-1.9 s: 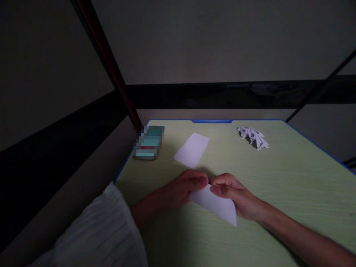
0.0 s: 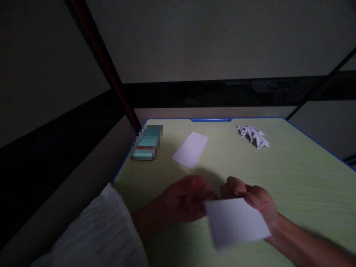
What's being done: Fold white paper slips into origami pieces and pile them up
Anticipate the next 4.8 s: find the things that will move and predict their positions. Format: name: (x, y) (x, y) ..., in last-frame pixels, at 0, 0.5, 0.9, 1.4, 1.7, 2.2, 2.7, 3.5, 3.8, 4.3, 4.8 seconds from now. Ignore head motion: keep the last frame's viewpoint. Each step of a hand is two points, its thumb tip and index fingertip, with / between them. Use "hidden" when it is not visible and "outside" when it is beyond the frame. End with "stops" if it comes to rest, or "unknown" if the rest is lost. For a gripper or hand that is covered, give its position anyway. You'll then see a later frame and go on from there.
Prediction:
white paper slip: (236, 221) (217, 179) (204, 165) (207, 169) (209, 169) (209, 168) (210, 168) (204, 174) (205, 177) (200, 167) (200, 170)
left hand: (197, 180)/(186, 200) (208, 171)/(197, 181) (202, 170)/(200, 163) (208, 179)/(206, 174) (210, 178)/(207, 173) (208, 176)/(205, 174) (206, 172)/(203, 169) (204, 168)/(197, 161) (202, 167)/(192, 160) (197, 160)/(193, 167) (197, 162)/(192, 170)
right hand: (248, 199)/(252, 207) (220, 167)/(229, 175) (212, 168)/(214, 174) (208, 175)/(213, 174) (208, 176)/(213, 175) (209, 172)/(214, 176) (210, 175)/(211, 174) (207, 175)/(203, 178) (209, 178)/(203, 180) (213, 168)/(216, 151) (209, 175)/(203, 172)

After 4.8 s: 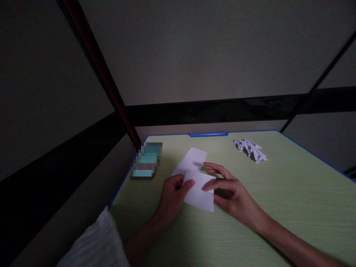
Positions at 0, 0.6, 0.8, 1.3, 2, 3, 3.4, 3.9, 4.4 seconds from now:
white paper slip: (199, 190) (200, 194) (200, 194) (208, 189) stops
left hand: (195, 181)/(191, 189) (201, 194)/(204, 189) (200, 194)/(204, 189) (200, 190)/(201, 196) (203, 196)/(204, 196) (198, 187)/(199, 192) (198, 187)/(194, 187) (201, 185)/(202, 186) (199, 184)/(201, 188)
right hand: (207, 195)/(202, 192) (204, 200)/(205, 209) (204, 192)/(207, 203) (207, 184)/(210, 193) (211, 180)/(219, 190) (210, 183)/(218, 194) stops

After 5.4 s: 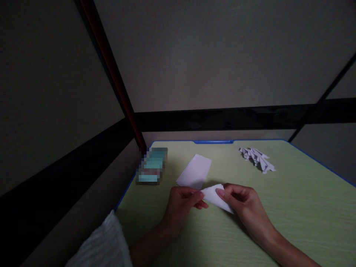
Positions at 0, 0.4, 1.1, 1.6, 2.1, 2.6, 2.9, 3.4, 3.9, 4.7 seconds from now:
white paper slip: (216, 197) (216, 197) (215, 198) (214, 203) (212, 202) (211, 208) (211, 205) (211, 195) stops
left hand: (205, 192)/(206, 201) (205, 192)/(206, 202) (206, 191)/(209, 207) (210, 199)/(213, 213) (211, 199)/(212, 213) (216, 207)/(209, 221) (215, 205)/(208, 220) (209, 198)/(210, 212) (208, 196)/(208, 212) (212, 199)/(211, 209)
right hand: (217, 191)/(225, 206) (217, 190)/(225, 205) (215, 190)/(224, 205) (212, 194)/(221, 208) (211, 193)/(218, 204) (211, 197)/(221, 207) (211, 196)/(222, 202) (211, 200)/(218, 187) (217, 188)/(222, 193) (211, 194)/(219, 212)

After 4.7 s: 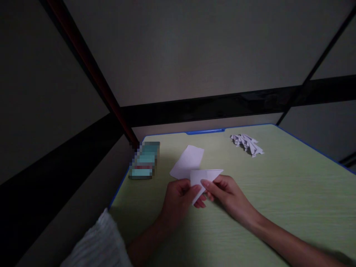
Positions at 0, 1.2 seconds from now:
left hand: (203, 186)/(203, 195) (207, 191)/(203, 210)
right hand: (201, 181)/(210, 197) (211, 172)/(221, 186)

